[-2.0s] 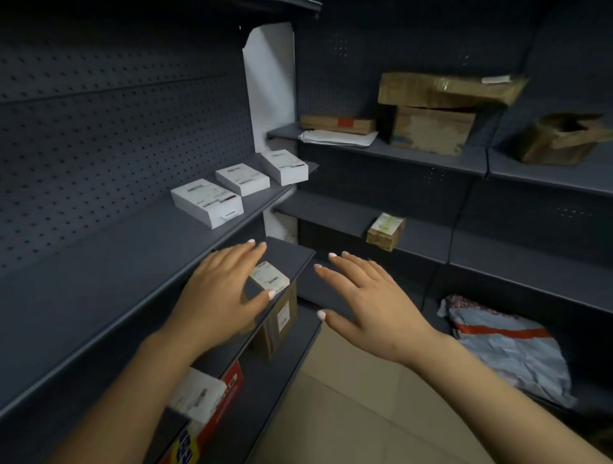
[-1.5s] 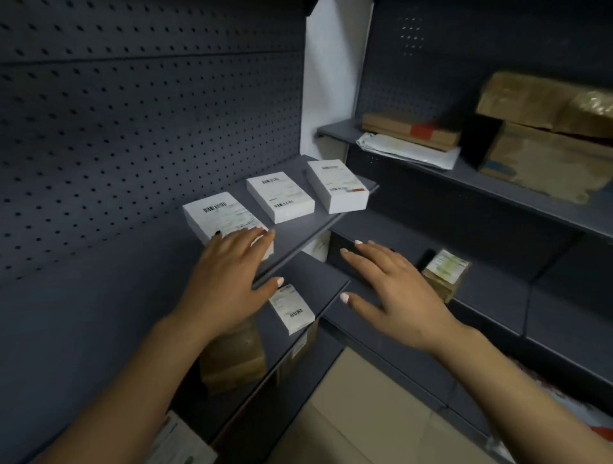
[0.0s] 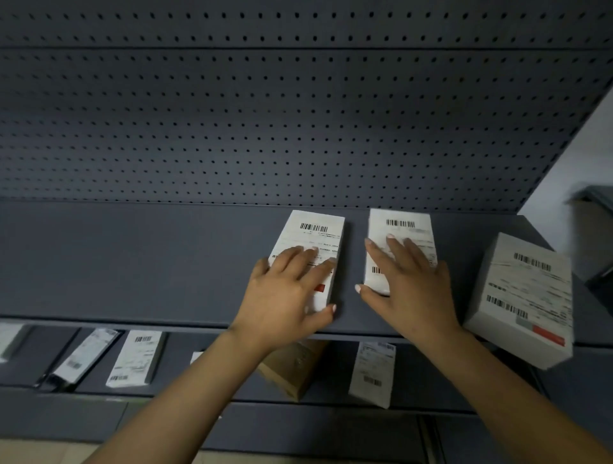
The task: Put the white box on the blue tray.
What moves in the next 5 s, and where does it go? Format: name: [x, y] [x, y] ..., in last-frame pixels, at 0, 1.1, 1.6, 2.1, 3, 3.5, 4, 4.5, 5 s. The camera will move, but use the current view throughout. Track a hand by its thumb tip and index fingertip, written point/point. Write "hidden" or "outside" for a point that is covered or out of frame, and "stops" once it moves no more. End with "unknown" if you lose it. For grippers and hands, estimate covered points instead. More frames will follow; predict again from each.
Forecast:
thick white box with red-marked label: [307, 256] outside outside outside outside outside outside outside outside
flat white box with barcode label: [400, 249] outside outside outside outside outside stops
left hand: [333, 306]/[327, 263] outside outside outside outside outside outside outside outside
right hand: [358, 286]/[370, 240] outside outside outside outside outside outside outside outside

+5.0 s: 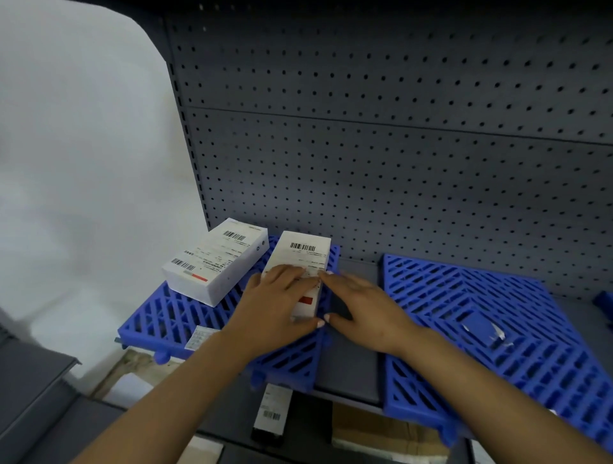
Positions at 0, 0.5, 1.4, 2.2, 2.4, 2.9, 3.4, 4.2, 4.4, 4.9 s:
left hand: [324, 319]/[316, 277] [401, 321]/[389, 265] unknown
right hand: [324, 314]/[320, 267] [426, 344]/[417, 277] unknown

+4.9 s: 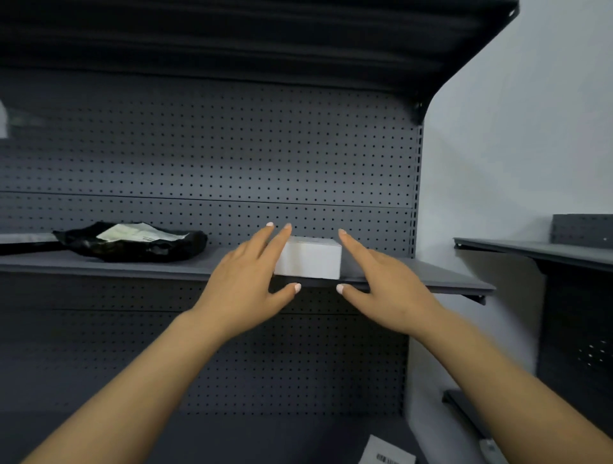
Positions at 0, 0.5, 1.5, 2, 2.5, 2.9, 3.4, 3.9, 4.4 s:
thick white box with red and grey stripe: [387, 453] [387, 453] [387, 453] [387, 453] [387, 453] [387, 453] outside outside outside
thick white box with red and blue stripe: [308, 257] [311, 256] [304, 375] outside outside outside outside outside outside
left hand: [301, 280]/[288, 219] [304, 279]/[298, 236] outside/[301, 393] outside outside outside outside outside outside
right hand: [335, 283]/[341, 222] [327, 277]/[327, 234] outside/[341, 407] outside outside outside outside outside outside

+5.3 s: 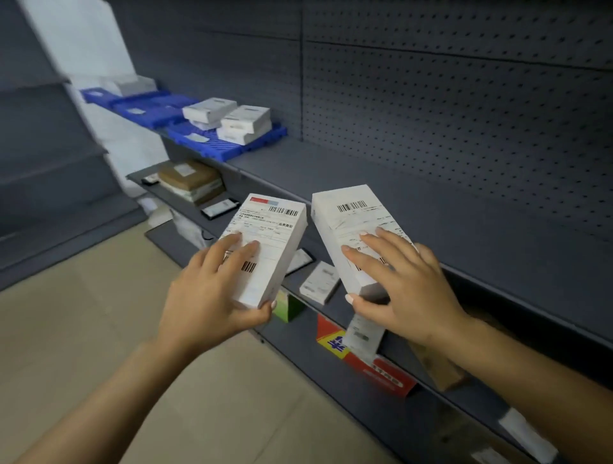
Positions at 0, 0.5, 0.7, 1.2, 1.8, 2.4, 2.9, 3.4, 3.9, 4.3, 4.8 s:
thick white box with red and grey stripe: [359, 237] [236, 178] [208, 157] [140, 122] [94, 100] [104, 87] [124, 82] [142, 80] [151, 87] [142, 83] [143, 78]
thick white box with red and blue stripe: [262, 247] [188, 214] [166, 203] [117, 164] [88, 136] [96, 115] [127, 102] [158, 93] [167, 99] [159, 92] [148, 85]
left hand: [271, 306]/[255, 249] [178, 218]/[158, 187] [158, 190]/[139, 167] [91, 147]/[72, 125] [33, 113]/[24, 94] [48, 89]/[44, 74] [66, 77]/[69, 65] [85, 68]/[97, 59] [94, 70]/[111, 64] [87, 65]/[101, 57] [68, 70]/[82, 61]
right hand: [354, 295]/[347, 251] [226, 207]/[222, 179] [200, 179]/[195, 155] [124, 134]/[123, 116] [64, 104]/[70, 91] [73, 85]/[78, 74] [83, 76]/[94, 67] [97, 73]/[109, 66] [104, 77]/[117, 71] [91, 70]/[106, 62] [67, 73]/[85, 67]

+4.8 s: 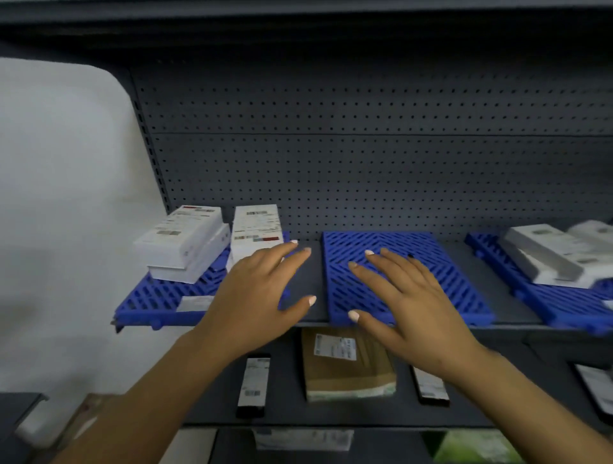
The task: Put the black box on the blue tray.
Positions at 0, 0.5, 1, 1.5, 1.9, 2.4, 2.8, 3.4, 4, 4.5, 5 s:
left hand: [314, 296]/[306, 252] [498, 251]/[483, 159] outside outside outside outside outside outside outside outside outside
right hand: [352, 308]/[353, 265] [553, 261]/[540, 195] outside outside outside outside outside outside outside outside outside

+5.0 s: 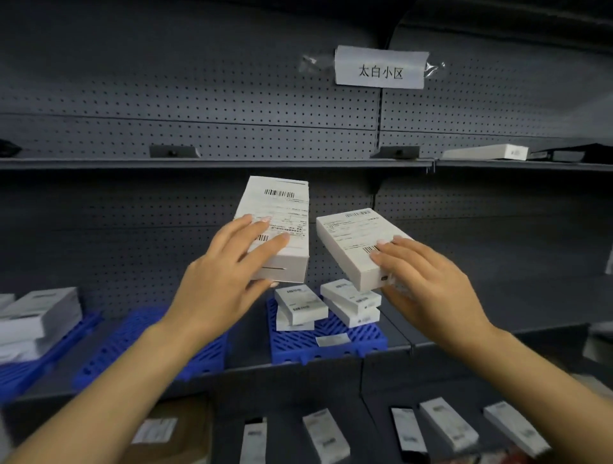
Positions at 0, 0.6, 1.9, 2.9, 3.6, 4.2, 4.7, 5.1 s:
thick white box with line on its end: [273, 228] [249, 304] [239, 290] [122, 325] [22, 301] [29, 300] [15, 292] [15, 292]
flat white box with barcode on its end: [365, 247] [343, 322] [303, 298] [310, 295] [310, 295] [310, 295] [310, 295] hidden
left hand: [270, 283]/[281, 233] [251, 354]/[256, 309] [239, 318]/[241, 288] [117, 365]/[119, 327] outside/[4, 299] [11, 330]/[18, 295] [28, 283]/[36, 252] [103, 227]/[108, 193]
right hand: [384, 289]/[378, 255] [359, 357]/[351, 329] [284, 311]/[285, 287] [136, 365]/[133, 318] [6, 329]/[21, 293] [21, 323]/[30, 288] [35, 298]/[49, 266] [111, 243]/[118, 209]

